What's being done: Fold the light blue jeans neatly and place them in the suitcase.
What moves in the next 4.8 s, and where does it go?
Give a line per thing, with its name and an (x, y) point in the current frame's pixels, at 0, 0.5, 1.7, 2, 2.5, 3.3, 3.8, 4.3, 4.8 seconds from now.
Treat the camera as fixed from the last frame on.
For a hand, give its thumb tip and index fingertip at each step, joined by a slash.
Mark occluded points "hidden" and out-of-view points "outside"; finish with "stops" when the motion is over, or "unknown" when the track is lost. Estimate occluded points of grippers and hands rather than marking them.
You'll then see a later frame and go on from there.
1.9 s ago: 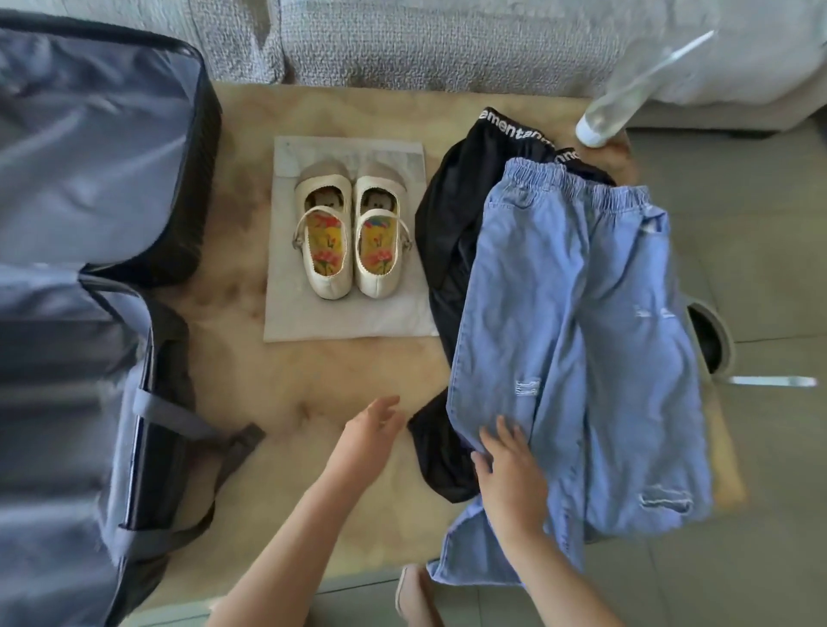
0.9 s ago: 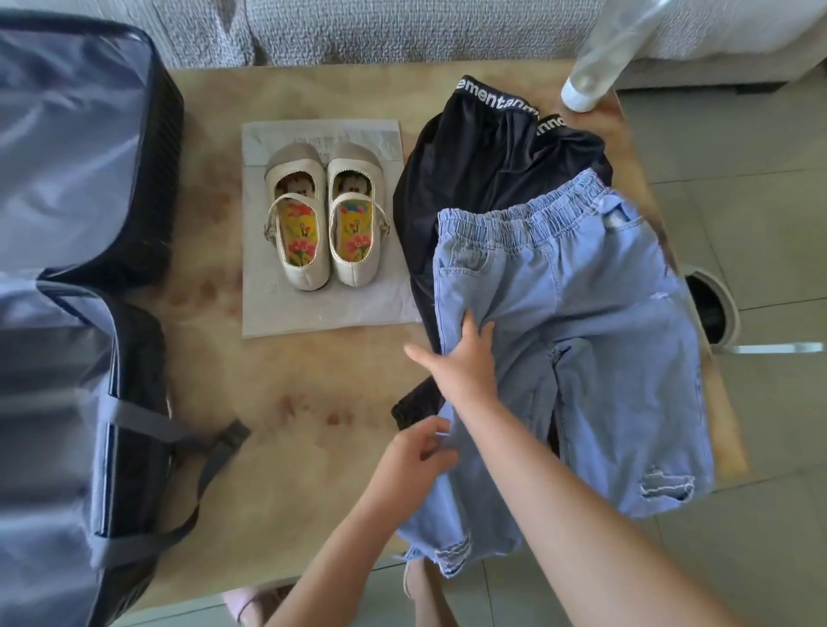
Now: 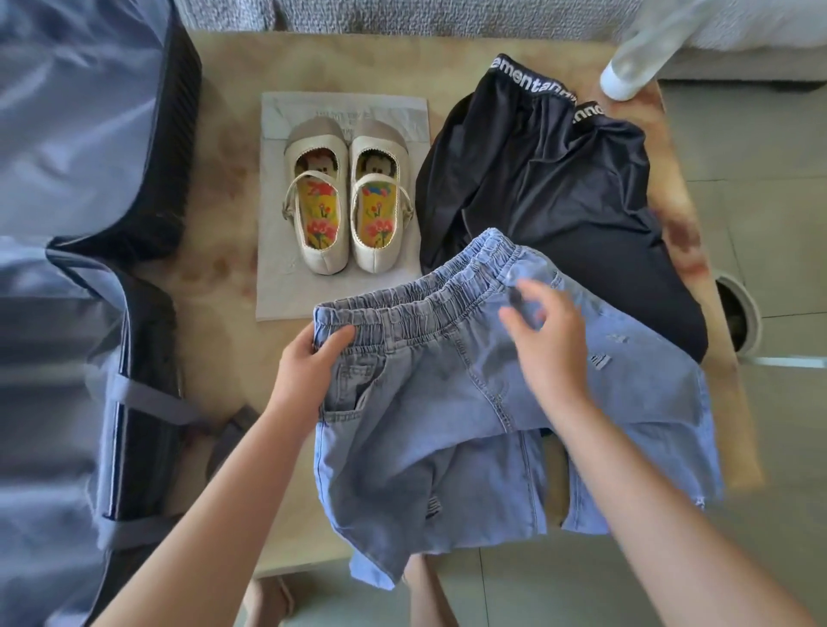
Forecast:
light blue jeans: (504, 407) (462, 405) (66, 461) (22, 463) (142, 427) (292, 360) (278, 374) (281, 384) (298, 390)
left hand: (353, 328)/(356, 325) (270, 349)/(277, 336) outside outside (54, 424)/(50, 385) (314, 315)/(304, 257) (369, 537)/(380, 499) (386, 471)/(385, 481) (359, 377)/(363, 375)
right hand: (503, 308)/(515, 284) (474, 239)/(463, 232) outside/(30, 214) outside (316, 330)/(333, 299) (496, 209)/(502, 206) (419, 489)/(414, 475) (409, 559)/(419, 551) (492, 395)/(490, 399)

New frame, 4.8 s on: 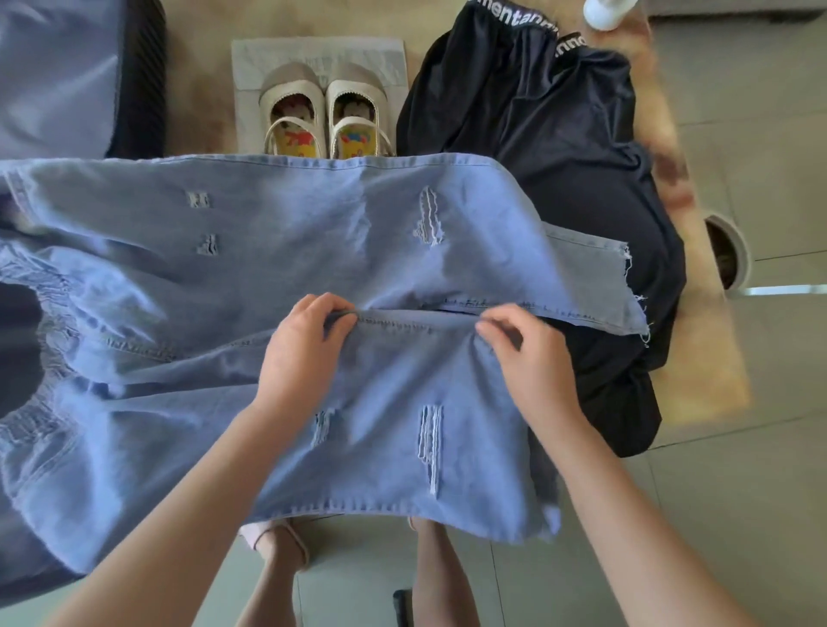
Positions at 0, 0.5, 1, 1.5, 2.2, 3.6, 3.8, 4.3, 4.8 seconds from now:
light blue jeans: (291, 336) (305, 333) (341, 335) (357, 329) (388, 315) (342, 327) (345, 329) (343, 325) (350, 330)
left hand: (349, 316)/(353, 315) (430, 346)/(419, 301) (413, 318)/(415, 303) (446, 322)/(459, 286) (502, 312)/(490, 263) (408, 370)/(410, 335) (386, 367)/(397, 337) (403, 324)/(414, 304) (414, 445)/(426, 399)
right hand: (479, 324)/(477, 328) (546, 408)/(545, 388) (620, 361)/(621, 366) (632, 274)/(644, 274) (712, 175)/(723, 173) (634, 344)/(642, 327) (644, 341)/(652, 341) (670, 339)/(671, 320) (506, 427)/(501, 388)

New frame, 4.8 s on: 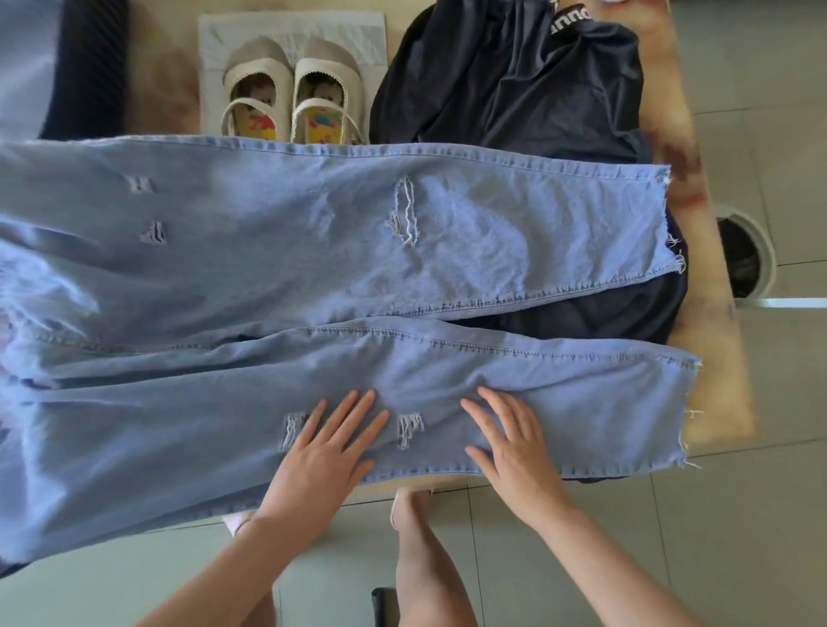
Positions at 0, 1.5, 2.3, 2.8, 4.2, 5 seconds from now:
light blue jeans: (310, 330) (215, 338) outside outside (220, 278) (273, 260)
left hand: (367, 457)/(384, 408) outside outside outside (46, 218)/(49, 174) (101, 154)/(99, 145)
right hand: (470, 442)/(469, 399) (94, 524)/(53, 492) outside outside (284, 362)/(296, 313) (358, 150)/(364, 151)

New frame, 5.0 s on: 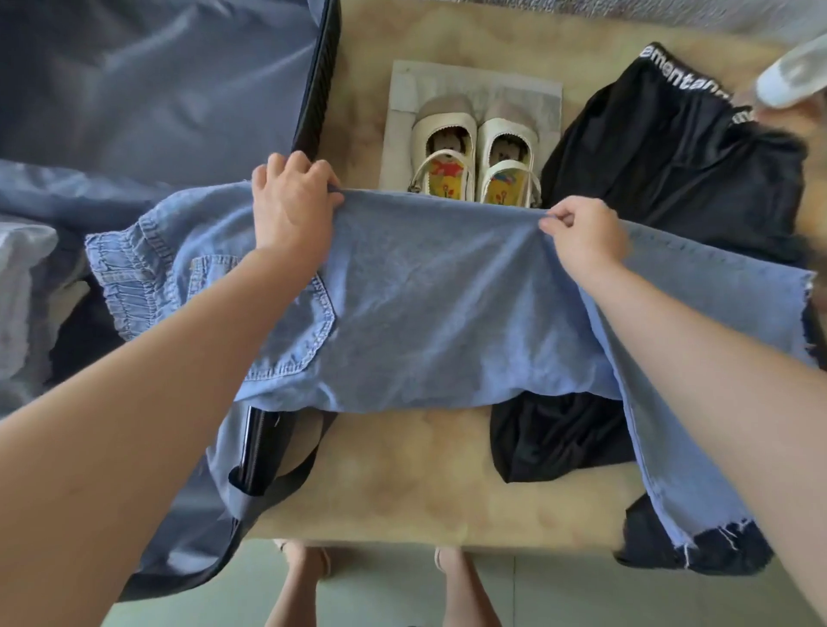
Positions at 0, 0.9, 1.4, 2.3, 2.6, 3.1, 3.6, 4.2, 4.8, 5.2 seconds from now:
light blue jeans: (446, 304) (493, 311) (518, 309) (527, 305) (548, 308) (536, 305) (541, 310) (442, 303) (415, 301) (421, 298)
left hand: (329, 186)/(324, 175) (578, 332)/(602, 275) (597, 305)/(591, 248) (568, 224)/(586, 186) (657, 352)/(659, 309) (632, 361)/(632, 309) (628, 344)/(624, 304) (555, 258)/(541, 278) (526, 311)/(527, 305) (512, 328)/(523, 269)
right hand: (546, 215)/(547, 215) (731, 408)/(716, 409) (771, 267)/(763, 258) (765, 280)/(783, 276) (820, 288)/(825, 285) (772, 284)/(785, 263) outside (568, 255)/(559, 267) (575, 363)/(573, 350) (633, 334)/(648, 317)

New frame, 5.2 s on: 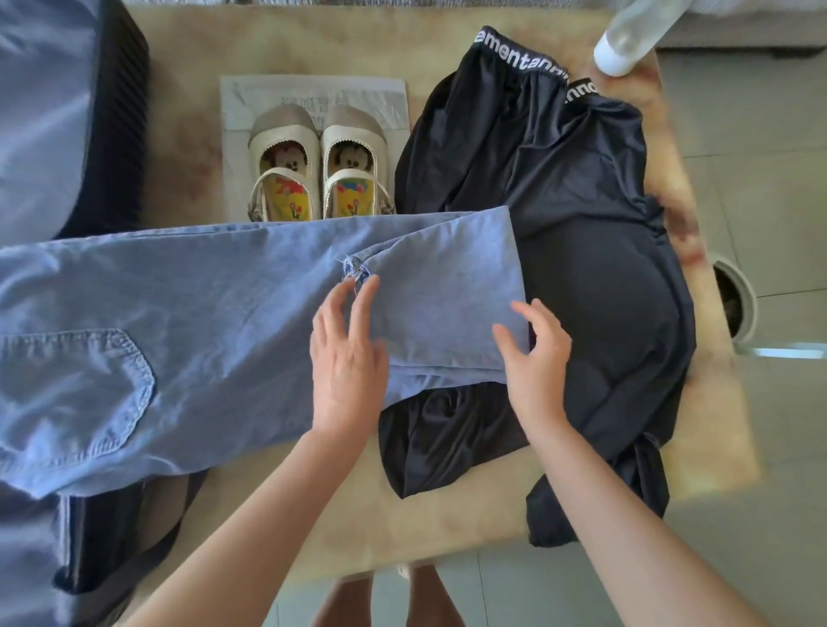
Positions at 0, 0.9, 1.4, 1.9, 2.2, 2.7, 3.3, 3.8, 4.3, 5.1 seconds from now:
light blue jeans: (246, 339) (392, 327) (457, 328) (456, 332) (456, 332) (456, 336) (437, 344) (432, 344) (479, 339) (543, 320)
left hand: (371, 344)/(366, 283) (536, 340)/(521, 280) (550, 357)/(536, 326) (437, 358)/(424, 312) (360, 368)/(350, 333) (234, 394)/(225, 412) (232, 395)/(220, 378) (289, 387)/(246, 338) (390, 380)/(350, 315) (475, 370)/(469, 307)
right hand: (494, 327)/(508, 305) (651, 273)/(668, 293) (659, 321)/(713, 275) (538, 342)/(551, 298) (481, 338)/(490, 296) (304, 395)/(304, 331) (271, 363)/(274, 306) (116, 327)/(214, 223) (338, 274)/(331, 196) (528, 324)/(573, 260)

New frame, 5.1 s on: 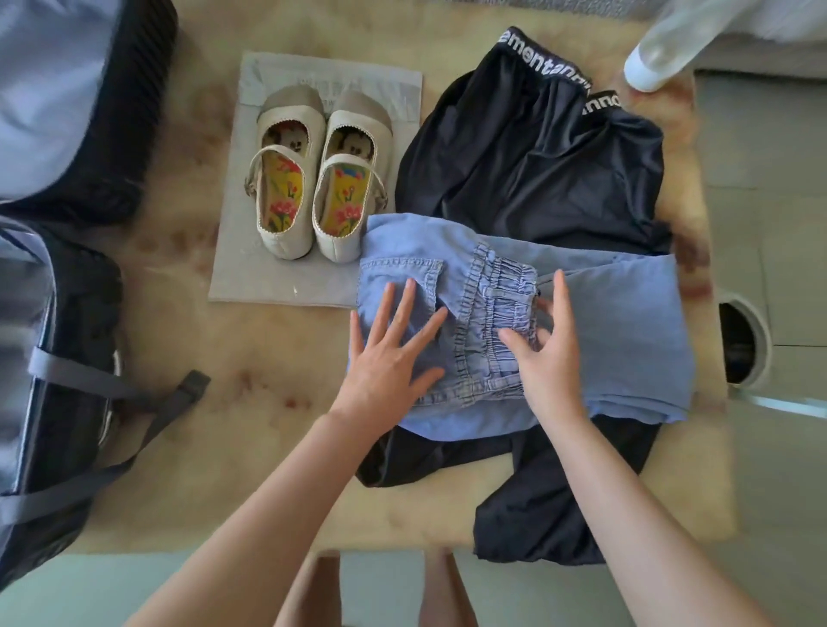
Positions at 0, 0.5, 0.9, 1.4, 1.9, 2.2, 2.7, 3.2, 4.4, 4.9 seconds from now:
light blue jeans: (517, 330) (518, 329) (500, 328) (506, 324) (515, 328) (511, 330) (493, 327) (508, 332) (504, 320) (434, 324)
left hand: (440, 370)/(442, 306) (379, 370)/(343, 347) (373, 390)/(349, 361) (374, 400)/(348, 355) (382, 343)/(337, 299) (455, 397)/(448, 332) (554, 370)/(554, 315) (596, 401)/(594, 365) (532, 296)/(503, 215) (370, 303)/(362, 246)
right hand: (500, 332)/(556, 273) (401, 227)/(422, 207) (391, 175)/(394, 187) (423, 322)/(446, 267) (448, 363)/(469, 306) (515, 358)/(547, 305) (683, 369)/(683, 371) (677, 401)/(686, 402) (525, 404)/(533, 373) (359, 416)/(350, 384)

